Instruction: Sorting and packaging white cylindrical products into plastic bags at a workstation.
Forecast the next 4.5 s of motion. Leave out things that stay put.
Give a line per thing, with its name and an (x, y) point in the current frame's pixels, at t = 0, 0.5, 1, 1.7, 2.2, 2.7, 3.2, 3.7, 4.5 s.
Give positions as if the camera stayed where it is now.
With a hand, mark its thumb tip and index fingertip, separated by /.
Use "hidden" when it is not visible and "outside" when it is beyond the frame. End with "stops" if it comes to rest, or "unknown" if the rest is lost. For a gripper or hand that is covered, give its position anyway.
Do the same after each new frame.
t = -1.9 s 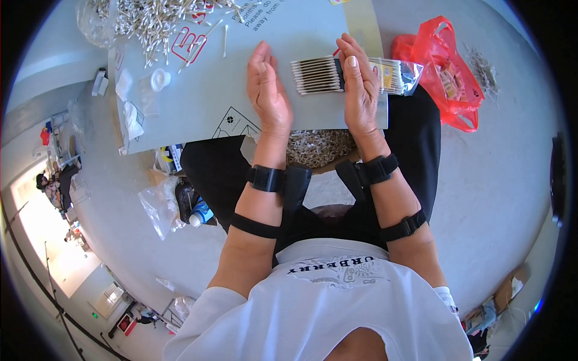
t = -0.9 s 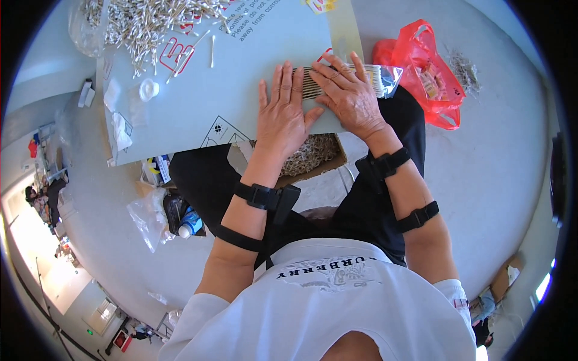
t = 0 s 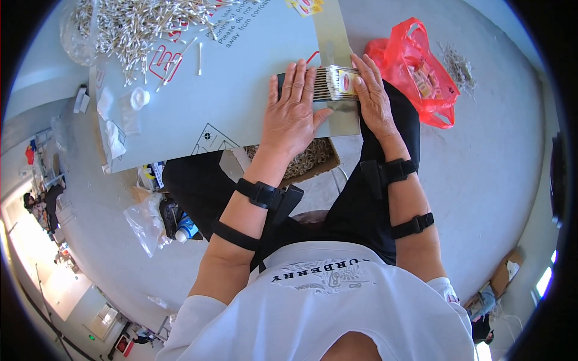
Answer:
left hand: (328, 110)/(310, 68) (313, 73)/(293, 45) (311, 58)/(311, 58) (286, 59)/(293, 61) (290, 98)/(297, 95) (319, 87)/(316, 73) (304, 66)/(298, 47) (322, 97)/(315, 53) (308, 66)/(306, 51)
right hand: (356, 78)/(355, 57) (376, 72)/(364, 68) (373, 70)/(363, 70) (380, 70)/(369, 70) (378, 69)/(367, 70) (377, 71)/(366, 71) (375, 69)/(366, 70) (382, 68)/(371, 70) (361, 81)/(367, 77)

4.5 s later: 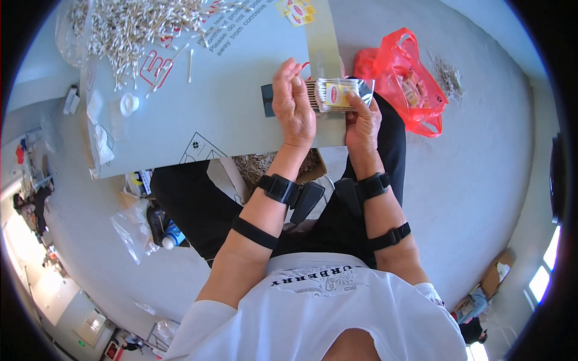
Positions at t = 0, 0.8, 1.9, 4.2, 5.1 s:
clear plastic swab bag with yellow label: (342, 95) (335, 94) stops
dark patterned plastic strip: (269, 100) (269, 100) (269, 100) (269, 100) (313, 86)
left hand: (297, 77)/(295, 61) (299, 78)/(296, 61) (309, 80)/(305, 61) (300, 65)/(318, 73) (291, 72)/(305, 77)
right hand: (349, 91)/(355, 88) (359, 75)/(341, 62) (347, 108)/(340, 79) (325, 112)/(322, 81) (329, 112)/(326, 80)

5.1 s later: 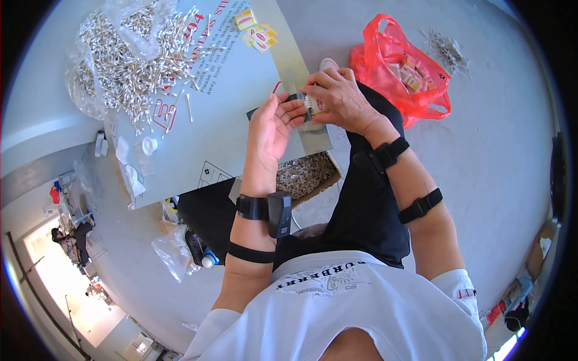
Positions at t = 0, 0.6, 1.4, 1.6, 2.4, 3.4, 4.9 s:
clear plastic swab bag with yellow label: (313, 104) (315, 105) (330, 97) (332, 96) (333, 124) (291, 134) (282, 122)
dark patterned plastic strip: (294, 101) (296, 102) (262, 121) (284, 106) stops
left hand: (270, 94)/(287, 94) (280, 87)/(293, 91) (310, 104)/(295, 91) (311, 102)/(296, 86) (318, 128)/(320, 124) (287, 139)/(286, 133) (277, 127)/(276, 124)
right hand: (317, 120)/(305, 92) (316, 120)/(303, 92) (340, 95)/(341, 87) (326, 95)/(331, 88) (325, 101)/(319, 103) (302, 137)/(296, 129) (301, 127)/(287, 119)

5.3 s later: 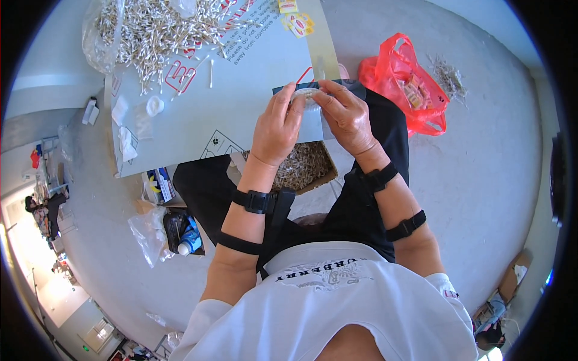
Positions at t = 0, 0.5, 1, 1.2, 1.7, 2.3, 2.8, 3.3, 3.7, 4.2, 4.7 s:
clear plastic swab bag with yellow label: (308, 96) (309, 96) (308, 100) (307, 103) (314, 101) (317, 100) (311, 106) stops
left hand: (297, 107)/(302, 94) (303, 106)/(306, 97) (305, 106)/(302, 102) (303, 108)/(299, 105) (306, 110)/(301, 105) (310, 107)/(320, 94) (305, 106)/(301, 99) (294, 107)/(293, 104) (288, 103)/(291, 100) (303, 109)/(302, 106) (303, 106)/(301, 102)
right hand: (325, 104)/(319, 94) (319, 103)/(314, 95) (316, 105)/(319, 102) (317, 106)/(321, 100) (330, 101)/(328, 86) (318, 107)/(316, 95) (317, 100)/(319, 96) (319, 101)/(323, 100) (316, 102)/(323, 98) (315, 106)/(321, 104) (314, 103)/(320, 99)

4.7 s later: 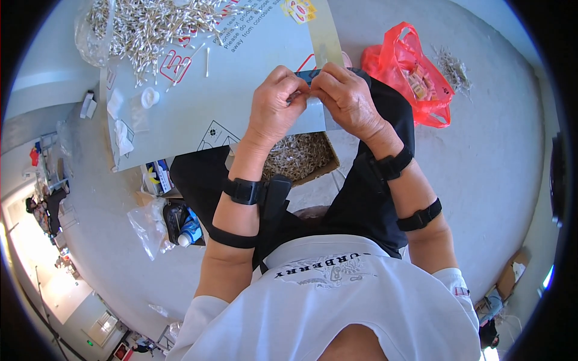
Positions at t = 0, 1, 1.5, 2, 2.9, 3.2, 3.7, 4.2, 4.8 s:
clear plastic swab bag with yellow label: (311, 99) (311, 94) (312, 95) (311, 95) (310, 98) (314, 98) (320, 128) (316, 142) (324, 144)
left hand: (304, 95)/(303, 91) (297, 93)/(295, 90) (304, 92)/(301, 91) (305, 94)/(303, 91) (290, 97)/(289, 96) (277, 88)/(283, 106) (338, 143)/(328, 121) (347, 157)/(333, 133) (345, 168)/(337, 135)
right hand: (316, 92)/(322, 89) (325, 89)/(328, 86) (320, 92)/(320, 86) (319, 91)/(322, 91) (321, 93)/(327, 90) (333, 117)/(340, 112) (319, 150)/(323, 125) (318, 154)/(321, 130) (319, 157)/(321, 132)

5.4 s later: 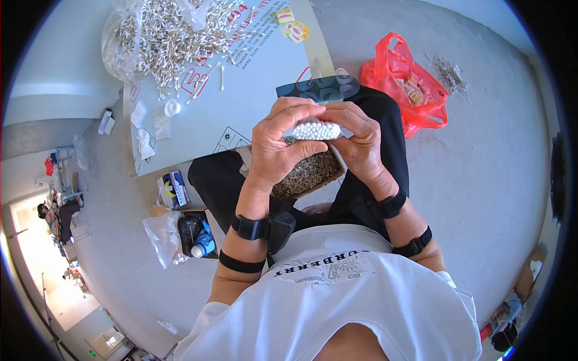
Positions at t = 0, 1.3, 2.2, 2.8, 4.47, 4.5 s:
clear plastic swab bag with yellow label: (315, 131) (321, 116) (322, 134) (315, 122) (316, 130) (316, 130)
left hand: (331, 147)/(324, 116) (308, 134)/(302, 100) (326, 144)/(320, 121) (319, 128)/(310, 116) (310, 132)/(309, 126) (310, 132)/(309, 126)
right hand: (324, 136)/(322, 117) (319, 130)/(320, 113) (328, 119)/(320, 129) (321, 129)/(318, 116) (326, 134)/(326, 123) (326, 135)/(326, 123)

